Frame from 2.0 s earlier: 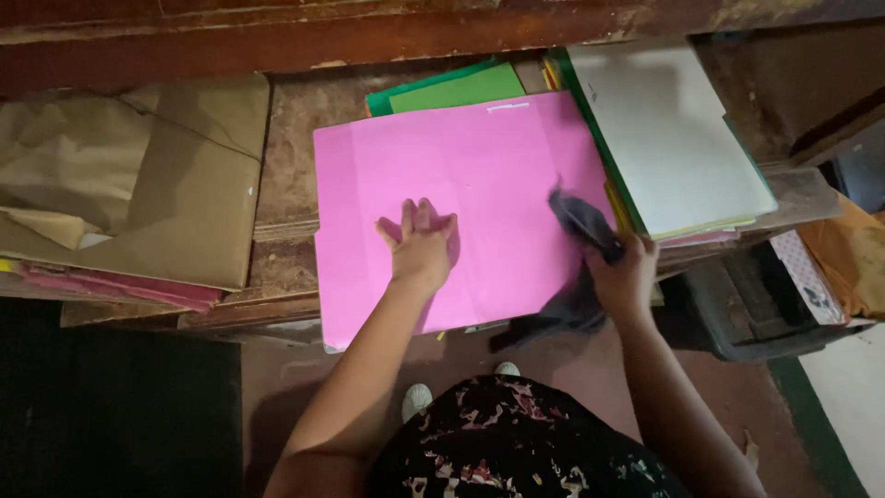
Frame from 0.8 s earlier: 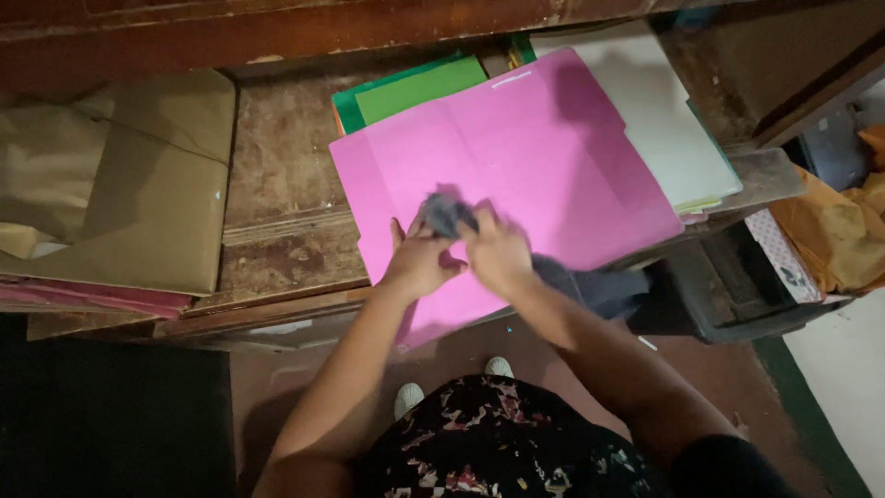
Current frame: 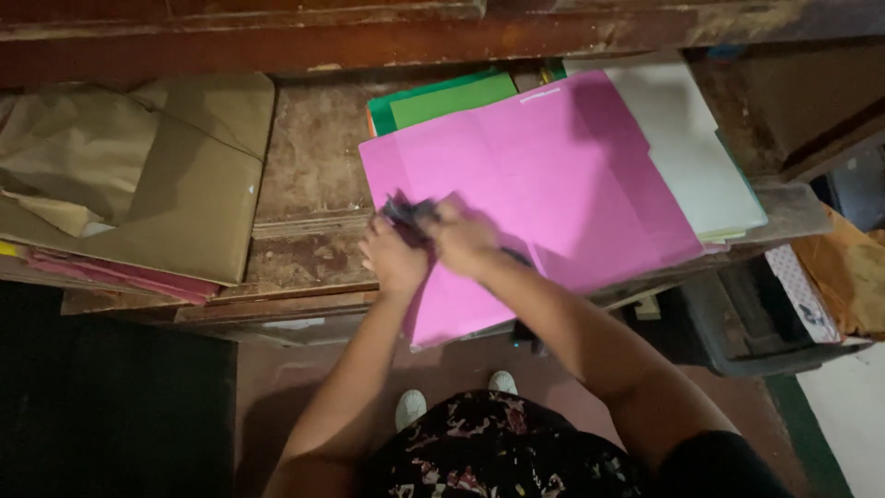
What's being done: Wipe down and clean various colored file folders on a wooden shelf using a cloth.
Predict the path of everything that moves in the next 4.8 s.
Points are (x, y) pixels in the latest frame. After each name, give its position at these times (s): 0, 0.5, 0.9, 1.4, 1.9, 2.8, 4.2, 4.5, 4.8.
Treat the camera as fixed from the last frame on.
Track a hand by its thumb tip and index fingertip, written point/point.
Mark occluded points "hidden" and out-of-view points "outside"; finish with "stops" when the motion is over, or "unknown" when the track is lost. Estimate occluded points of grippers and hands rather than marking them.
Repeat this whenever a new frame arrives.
pink file folder: (526, 205) (515, 195) (520, 192) (521, 187) (501, 191) (469, 189) (572, 183) (640, 172) (660, 156)
dark gray cloth: (422, 224) (502, 252) (496, 236) (503, 225) (453, 279) (610, 226) (639, 260) (694, 236) (690, 236)
left hand: (429, 244)/(384, 214) (419, 244)/(386, 203) (418, 242)/(391, 205) (433, 235)/(388, 204) (377, 203)/(393, 217) (488, 264)/(487, 230) (508, 223)/(487, 189) (587, 224)/(556, 180) (602, 223)/(595, 174)
right hand: (438, 227)/(443, 213) (481, 158)/(495, 138) (471, 170)/(477, 155) (502, 222)/(507, 198) (438, 256)/(435, 226) (600, 203)/(618, 180) (646, 221)/(660, 204) (706, 203)/(722, 194) (704, 197)/(733, 173)

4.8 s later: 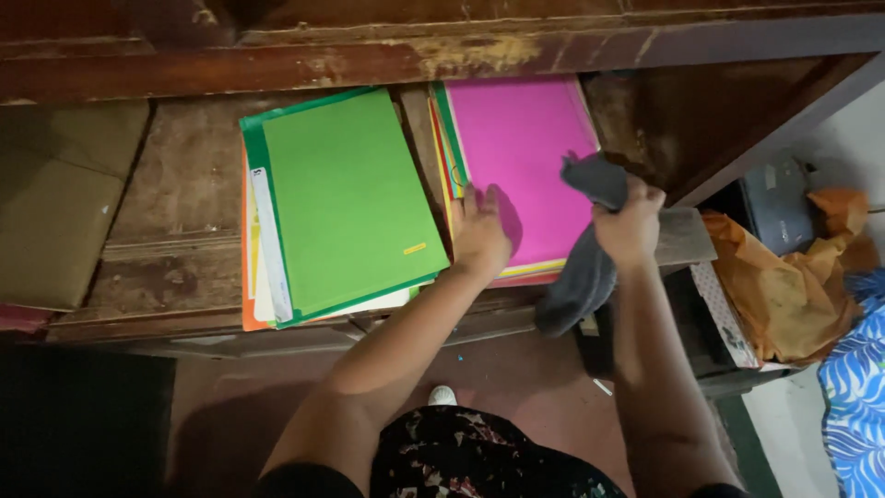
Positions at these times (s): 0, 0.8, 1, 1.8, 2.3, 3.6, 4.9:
pink file folder: (532, 169) (524, 172) (511, 170) stops
dark gray cloth: (588, 246) (540, 206) (551, 224) (415, 245) (432, 256) (438, 224) (474, 311)
light green file folder: (353, 196) (353, 196) (363, 198) (412, 211) (420, 218) (422, 247) (416, 227)
left hand: (500, 234)/(491, 185) (507, 261)/(498, 220) (446, 294)/(435, 232) (371, 328)/(371, 274) (364, 329)/(373, 282) (357, 278)/(351, 236) (391, 268)/(397, 253)
right hand: (597, 209)/(624, 186) (540, 222)/(546, 199) (559, 227)/(561, 208) (427, 265)/(438, 254) (441, 265)/(449, 268) (367, 197)/(353, 190) (479, 279)/(484, 260)

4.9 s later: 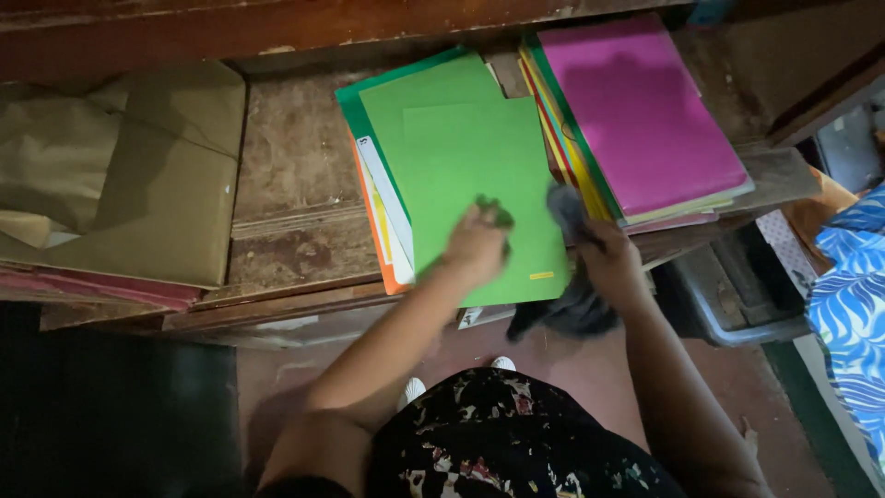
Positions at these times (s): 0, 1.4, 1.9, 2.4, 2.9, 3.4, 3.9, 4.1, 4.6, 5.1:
dark gray cloth: (574, 277) (527, 255) (566, 270) (485, 179) (544, 226) (577, 213) (566, 227) (569, 227) (542, 235) (511, 214)
light green file folder: (481, 201) (480, 181) (480, 188) (490, 216) (490, 210) (483, 211) (496, 230) (493, 230) (486, 228) (519, 179)
left hand: (501, 236)/(499, 221) (434, 243)/(426, 241) (444, 273)/(444, 262) (444, 271)/(429, 263) (432, 260)/(431, 262) (436, 257)/(432, 261) (444, 225)/(434, 201) (439, 225)/(430, 204) (432, 224)/(426, 203) (480, 183)/(480, 167)
right hand: (579, 245)/(582, 225) (495, 261)/(480, 238) (600, 226)/(599, 207) (496, 192)/(499, 170) (473, 195)/(479, 178) (532, 176)/(523, 150) (490, 196)/(474, 186) (490, 196)/(462, 176) (458, 220)/(431, 203) (488, 197)/(502, 165)

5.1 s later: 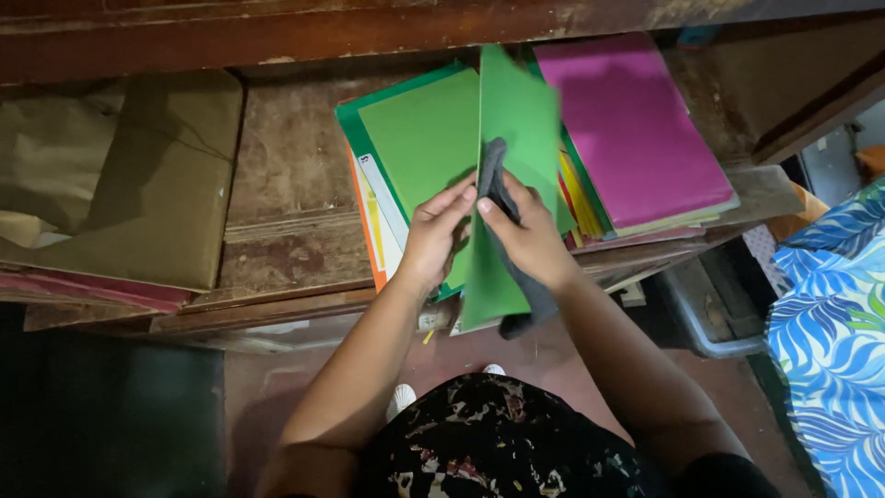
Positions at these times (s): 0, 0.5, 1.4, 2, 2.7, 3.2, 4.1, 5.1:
dark gray cloth: (505, 221) (586, 145) (707, 214) (554, 259) (621, 243) (491, 222) (559, 261) (514, 277)
light green file folder: (512, 187) (494, 188) (474, 197) (479, 198) (481, 185) (484, 202) (478, 204) (555, 172)
left hand: (474, 191)/(474, 175) (399, 181)/(403, 167) (355, 232)/(344, 215) (483, 318)/(465, 243) (470, 300)/(491, 278) (473, 318)/(482, 299) (458, 318)/(472, 301) (444, 241)/(425, 220)
right hand: (482, 204)/(496, 173) (572, 188)/(582, 178) (729, 175)/(736, 185) (576, 195)/(590, 187) (658, 187)/(642, 169) (456, 165)/(446, 136) (578, 211)/(600, 187) (465, 267)/(464, 262)

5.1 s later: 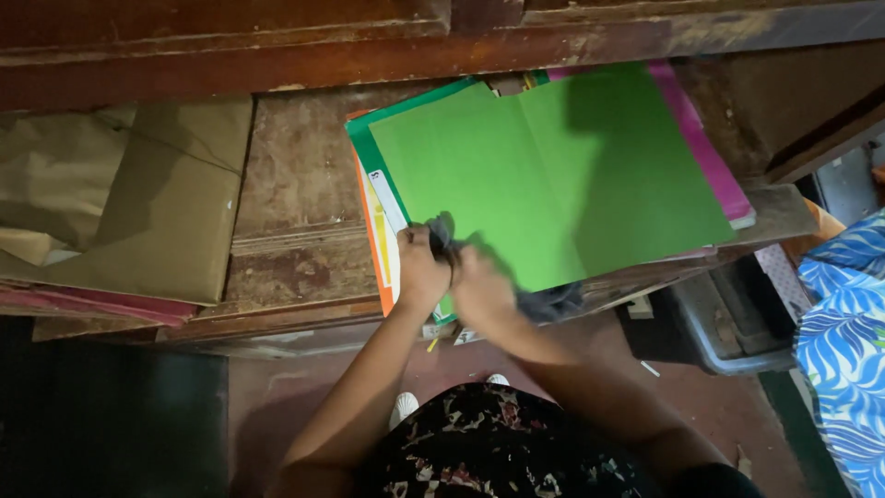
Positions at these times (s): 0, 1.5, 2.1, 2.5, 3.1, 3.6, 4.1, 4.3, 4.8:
dark gray cloth: (519, 290) (468, 256) (597, 232) (509, 248) (499, 273) (515, 292) (507, 276) (556, 301) (582, 272)
light green file folder: (560, 187) (555, 184) (553, 211) (566, 218) (568, 225) (504, 213) (488, 202) (508, 187) (504, 193)
left hand: (449, 253)/(431, 232) (441, 216)/(431, 206) (437, 244)/(427, 221) (450, 264)/(443, 244) (439, 254)/(432, 244) (379, 210)/(379, 197) (407, 164)/(415, 140) (509, 244)/(511, 218) (481, 243)/(446, 213)
right hand: (469, 280)/(469, 275) (489, 268)/(475, 252) (624, 151)/(629, 130) (454, 228)/(445, 214) (459, 269)/(455, 255) (535, 248)/(520, 220) (528, 255)/(519, 226) (622, 218)/(614, 220) (580, 248)/(595, 235)

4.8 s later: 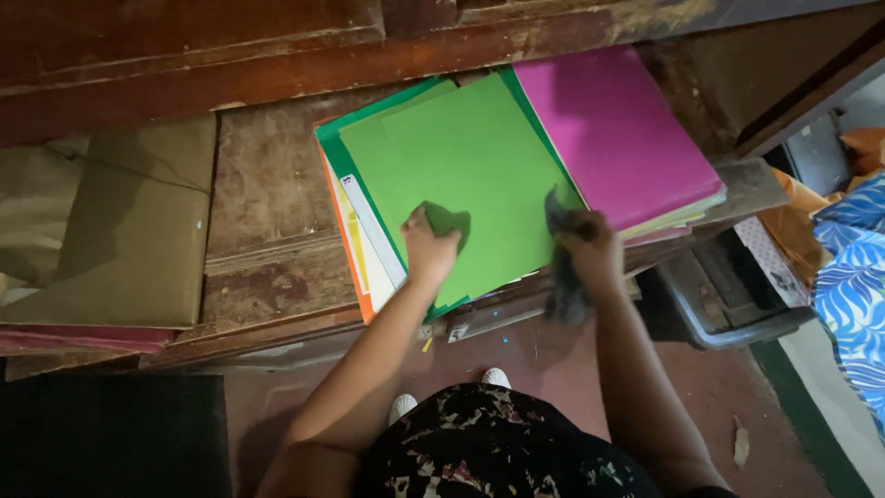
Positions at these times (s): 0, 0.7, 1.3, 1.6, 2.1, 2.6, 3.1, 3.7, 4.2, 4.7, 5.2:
dark gray cloth: (564, 260) (542, 258) (599, 258) (660, 230) (652, 236) (608, 208) (624, 207) (473, 213) (498, 258) (475, 255) (548, 271)
light green file folder: (481, 187) (475, 186) (527, 152) (585, 145) (613, 148) (614, 144) (606, 144) stops
light green file folder: (371, 173) (371, 173) (371, 173) (371, 173) (371, 173) (371, 173) (427, 195) (424, 193) (439, 197) (441, 205) (448, 208)
left hand: (463, 239)/(426, 211) (451, 225)/(434, 221) (485, 207)/(459, 185) (563, 203)/(516, 164) (587, 202)/(575, 163) (615, 211)/(591, 182) (519, 287)/(514, 225) (447, 319)/(441, 264) (437, 272)/(412, 262) (395, 267)/(374, 237) (405, 266)/(380, 235)
right hand: (561, 236)/(575, 222) (539, 246)/(552, 229) (597, 210)/(615, 181) (655, 186)/(673, 170) (660, 194)/(664, 160) (615, 205)/(608, 175) (639, 208)/(626, 187) (474, 229)/(469, 208) (457, 248)/(456, 227) (491, 283)/(473, 265) (540, 212)/(524, 190)

